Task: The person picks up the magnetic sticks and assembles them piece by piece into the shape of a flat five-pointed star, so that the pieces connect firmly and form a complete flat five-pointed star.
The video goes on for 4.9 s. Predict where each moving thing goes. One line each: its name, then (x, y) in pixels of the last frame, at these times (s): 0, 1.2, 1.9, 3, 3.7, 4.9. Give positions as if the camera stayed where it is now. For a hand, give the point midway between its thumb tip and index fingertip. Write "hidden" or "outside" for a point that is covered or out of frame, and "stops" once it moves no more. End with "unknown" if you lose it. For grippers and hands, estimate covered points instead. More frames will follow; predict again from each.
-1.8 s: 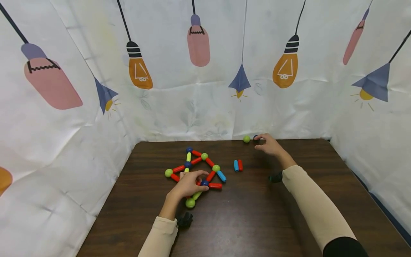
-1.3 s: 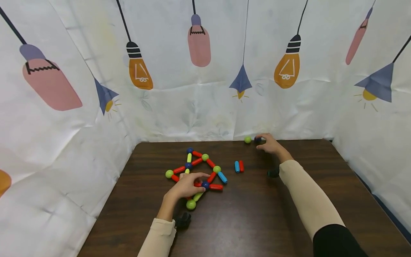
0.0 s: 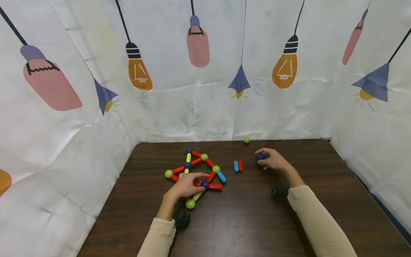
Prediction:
dark blue magnetic ball: (261, 157) (238, 178) (231, 184) (227, 188) (225, 193) (208, 203)
right hand: (252, 159) (230, 180) (223, 187) (223, 189) (222, 191) (239, 175)

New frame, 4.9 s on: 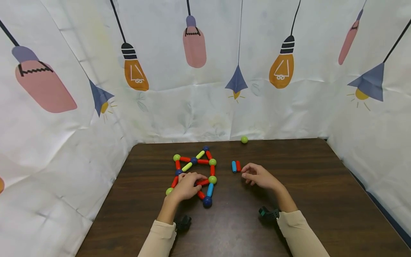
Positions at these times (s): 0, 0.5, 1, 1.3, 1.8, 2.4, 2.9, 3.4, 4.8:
red magnetic stick: (238, 166) (238, 166) (238, 166) (238, 166) (245, 166) (249, 170) (252, 176) (236, 176) (220, 182)
right hand: (237, 176) (240, 168) (233, 164) (231, 164) (238, 165) (247, 171) (248, 178) (232, 179) (228, 167)

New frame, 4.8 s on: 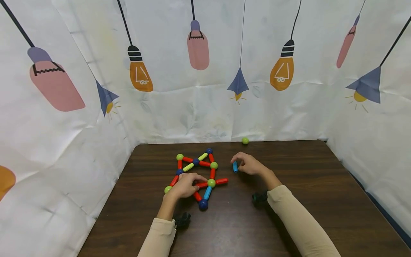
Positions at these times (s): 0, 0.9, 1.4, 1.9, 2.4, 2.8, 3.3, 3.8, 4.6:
light blue magnetic stick: (235, 166) (236, 169) (232, 171) (224, 169) stops
right hand: (230, 167) (230, 171) (226, 172) (218, 171) (215, 171) (218, 174) (218, 175) (219, 172) (229, 164)

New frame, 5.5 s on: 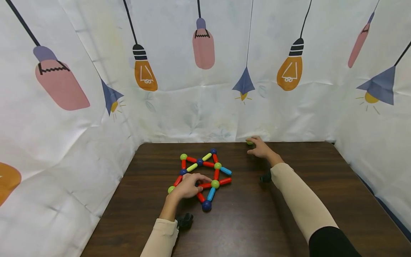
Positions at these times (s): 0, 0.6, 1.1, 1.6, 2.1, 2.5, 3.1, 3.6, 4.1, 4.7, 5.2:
colorful magnetic star assembly: (199, 175) (199, 175) (200, 175) (200, 175) (200, 175) (200, 175) (200, 175) (203, 174) (213, 175) (215, 175) (220, 171)
dark blue magnetic ball: (207, 206) (207, 206) (207, 206) (207, 206) (207, 206) (207, 206) (207, 206) (212, 205) (229, 205) (229, 204) (238, 196)
red magnetic stick: (225, 181) (225, 181) (225, 181) (225, 181) (225, 181) (225, 181) (225, 181) (228, 179) (238, 177) (236, 178) (241, 171)
light blue magnetic stick: (226, 171) (226, 171) (226, 171) (226, 171) (226, 171) (226, 171) (226, 171) (228, 170) (236, 167) (237, 167) (240, 161)
lime green magnetic ball: (249, 142) (248, 154) (248, 162) (243, 174) (237, 175) (236, 175) (235, 177) (237, 175) (246, 170) (248, 166) (251, 163)
left hand: (200, 187) (200, 187) (201, 187) (201, 187) (201, 187) (200, 187) (200, 187) (204, 186) (219, 185) (190, 179) (197, 178)
right hand: (242, 146) (240, 156) (238, 164) (233, 177) (228, 178) (227, 178) (228, 178) (231, 176) (236, 173) (228, 181) (232, 176)

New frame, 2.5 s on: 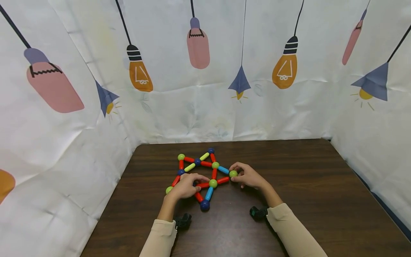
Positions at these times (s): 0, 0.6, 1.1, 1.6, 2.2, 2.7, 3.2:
colorful magnetic star assembly: (197, 175) (198, 174) (200, 174) (211, 175) (212, 174) (218, 170) (220, 168)
dark blue magnetic ball: (205, 206) (205, 206) (209, 205) (226, 204) (227, 203) (236, 195) (239, 192)
red magnetic stick: (223, 181) (223, 181) (225, 179) (235, 176) (234, 177) (239, 170) (241, 168)
light blue magnetic stick: (223, 170) (223, 170) (225, 169) (234, 166) (234, 166) (238, 160) (239, 158)
lime green magnetic ball: (233, 174) (232, 176) (235, 174) (243, 169) (245, 165) (247, 162) (249, 160)
left hand: (198, 187) (198, 187) (202, 186) (217, 185) (188, 179) (195, 178) (196, 177)
right hand: (224, 177) (225, 177) (228, 175) (233, 172) (226, 181) (229, 175) (231, 173)

